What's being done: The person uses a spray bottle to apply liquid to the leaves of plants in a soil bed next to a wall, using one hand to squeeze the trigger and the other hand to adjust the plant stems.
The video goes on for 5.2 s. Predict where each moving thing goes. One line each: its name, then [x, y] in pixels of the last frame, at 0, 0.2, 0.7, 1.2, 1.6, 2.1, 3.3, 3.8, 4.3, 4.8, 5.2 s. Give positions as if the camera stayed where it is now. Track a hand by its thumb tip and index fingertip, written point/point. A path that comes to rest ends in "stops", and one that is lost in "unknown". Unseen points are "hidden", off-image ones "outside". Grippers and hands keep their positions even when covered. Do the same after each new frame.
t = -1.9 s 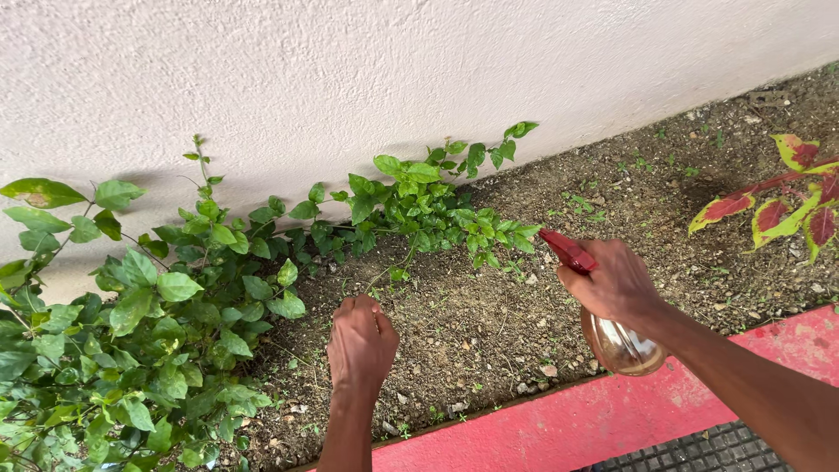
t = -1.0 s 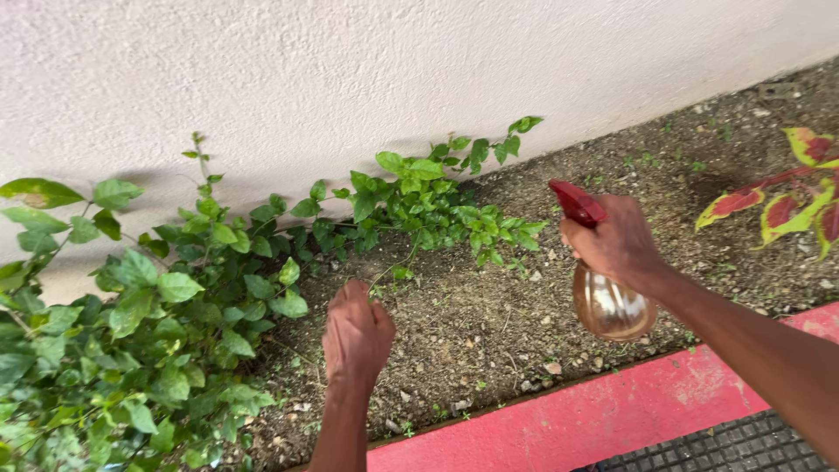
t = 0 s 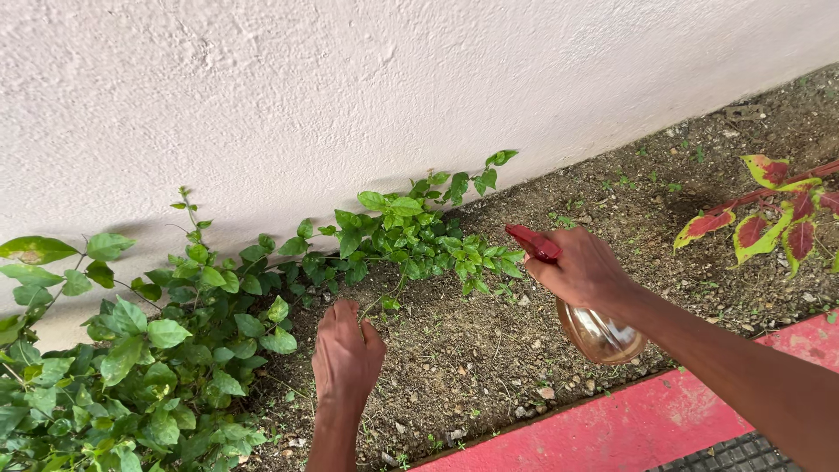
amber spray bottle with red trigger head: [590, 312] [601, 319] [612, 330] [596, 338] [598, 337] [604, 334] [597, 341] [597, 344] stops
left hand: [360, 325]/[351, 311] [364, 331]/[354, 317] [372, 333]/[370, 322] [378, 337]/[374, 326] stops
right hand: [529, 262]/[546, 268] [540, 265]/[550, 266] [551, 273]/[560, 279] [531, 278]/[540, 285] [541, 276]/[551, 286] [543, 276]/[552, 285] [539, 281]/[548, 291] [536, 279]/[547, 287] [528, 281]/[544, 294] stops

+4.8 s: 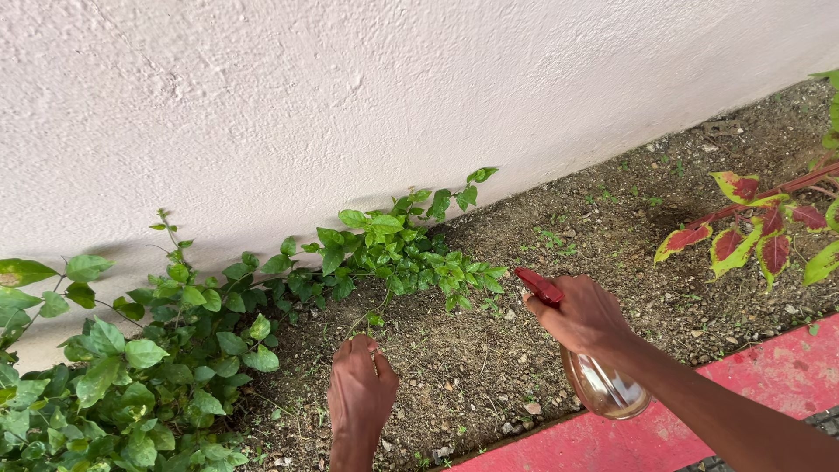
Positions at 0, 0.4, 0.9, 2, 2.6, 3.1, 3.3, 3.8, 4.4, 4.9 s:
amber spray bottle with red trigger head: [595, 364] [592, 365] [589, 364] [589, 361] [585, 362] [597, 365] [589, 365] [578, 355] [579, 353] [572, 364]
right hand: [531, 296]/[547, 313] [526, 297]/[542, 314] [526, 298]/[540, 309] [519, 285]/[548, 315] [512, 285]/[540, 312] [521, 290]/[549, 315] [513, 292]/[537, 314] [510, 283]/[532, 307] [511, 278]/[531, 299] [500, 294]/[518, 307]

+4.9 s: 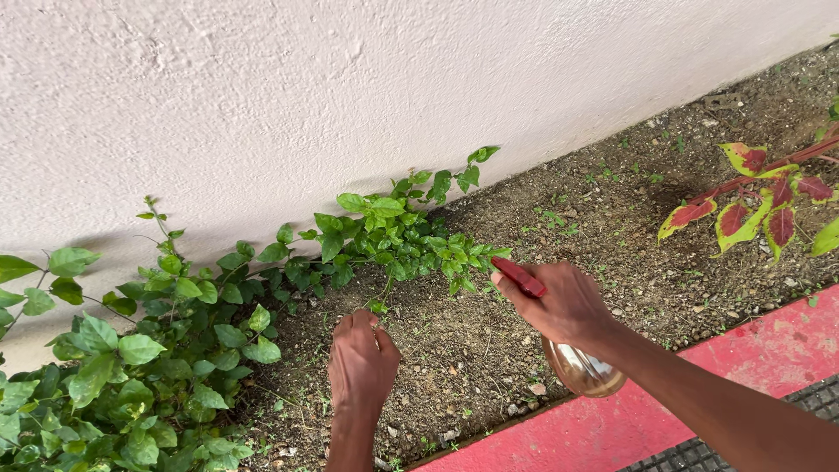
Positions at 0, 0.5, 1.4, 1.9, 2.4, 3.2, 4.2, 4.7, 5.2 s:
amber spray bottle with red trigger head: [574, 347] [569, 347] [626, 369] [566, 313] [517, 310] [518, 286] [517, 278] [521, 285] [515, 297]
small green leafy plant: [384, 236] [384, 236] [384, 236] [384, 236] [384, 236] [384, 236] [407, 221] [403, 229] [407, 222]
left hand: [375, 333]/[371, 322] [376, 326]/[372, 314] [424, 330]/[417, 317] [343, 312]/[334, 300] [317, 315]/[306, 306] [394, 255]/[406, 204] [408, 250]/[397, 232] [391, 273]/[384, 236] [401, 285]/[379, 242]
right hand: [500, 279]/[519, 291] [493, 281]/[518, 299] [535, 305]/[569, 328] [480, 254]/[511, 270] [431, 258]/[458, 271] [460, 232]/[479, 249] [461, 218]/[473, 229] [459, 231]/[475, 242] [451, 244]/[465, 255]

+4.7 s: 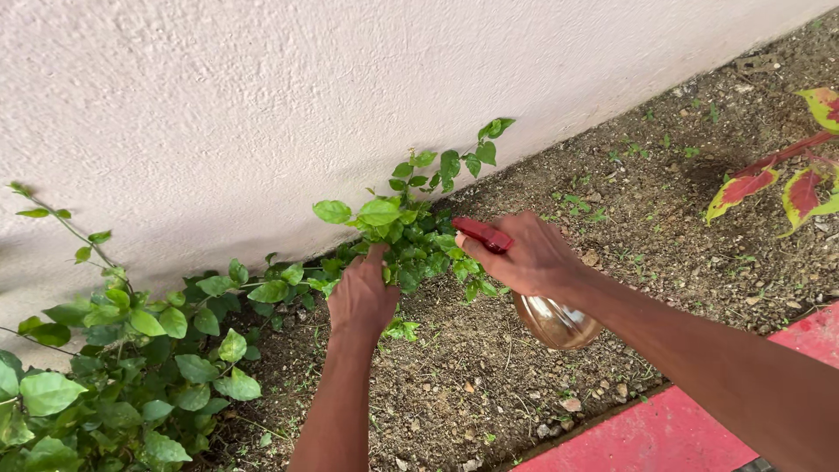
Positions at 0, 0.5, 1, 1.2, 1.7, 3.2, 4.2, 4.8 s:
amber spray bottle with red trigger head: [545, 302] [539, 316] [554, 329] [552, 333] [551, 342] [594, 355] [466, 411] [252, 468]
small green leafy plant: [400, 241] [403, 233] [395, 256] [395, 255] [391, 256] [402, 272] stops
left hand: [389, 293]/[379, 251] [402, 306]/[374, 258] [370, 314]/[371, 287] [380, 302]/[376, 297] [381, 320]/[362, 284] [402, 328]/[389, 312] [339, 362]/[327, 332] outside/[298, 420]
right hand: [466, 240]/[485, 252] [457, 257]/[475, 268] [490, 253]/[501, 271] [486, 259]/[498, 273] [473, 275]/[485, 298] [505, 276]/[520, 295] [381, 305]/[422, 338] [180, 309]/[245, 342]

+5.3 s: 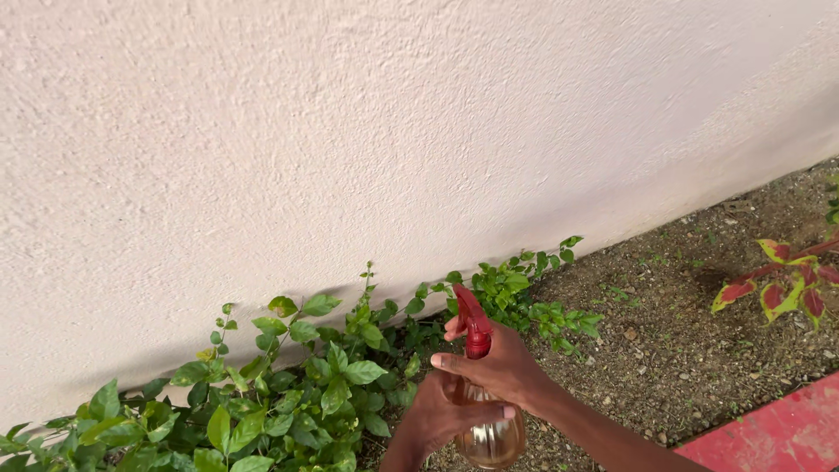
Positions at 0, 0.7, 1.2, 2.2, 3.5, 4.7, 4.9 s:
amber spray bottle with red trigger head: [485, 400] [526, 413] outside outside outside outside outside
leafy stem of large green shrub: [229, 443] [229, 443] [229, 443] [229, 443] [229, 443] outside outside
left hand: [503, 413]/[495, 374] [434, 421]/[408, 400] [347, 423]/[337, 402] outside/[306, 432] outside outside outside
right hand: [437, 361]/[449, 330] [489, 367]/[485, 353] [459, 422]/[458, 402] outside outside outside outside

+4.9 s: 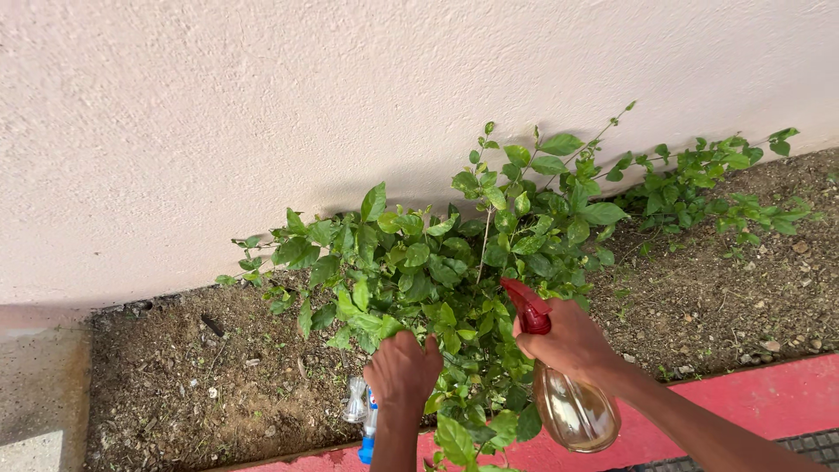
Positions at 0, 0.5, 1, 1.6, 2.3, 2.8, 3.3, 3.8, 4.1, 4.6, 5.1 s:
amber spray bottle with red trigger head: [568, 387] [568, 401] [571, 401] [586, 424] [605, 437] [600, 445] [612, 454] [605, 451] [601, 450] [592, 453] [600, 449]
leafy stem of large green shrub: [367, 316] [412, 278] [432, 278] [458, 274] [466, 281] [474, 278] [493, 273] [510, 271] [520, 269] [506, 264] [506, 268]
left hand: [433, 340]/[416, 362] [440, 333]/[404, 323] [454, 327]/[404, 307] [462, 332]/[439, 312] [473, 361]/[431, 334] [469, 360]/[447, 336] [478, 351]/[457, 326] [483, 339]/[471, 328] [481, 338]/[473, 324] [466, 326]/[466, 327] [470, 326]/[466, 346]
right hand: [518, 340]/[518, 342] [523, 354]/[524, 356] [525, 356]/[528, 364] [532, 385]/[533, 388] [547, 395]/[553, 401] [551, 405]/[563, 409] [550, 413]/[558, 423] [559, 408]/[561, 413] [557, 407]/[555, 400] [548, 410]/[561, 418] [542, 400]/[551, 411]

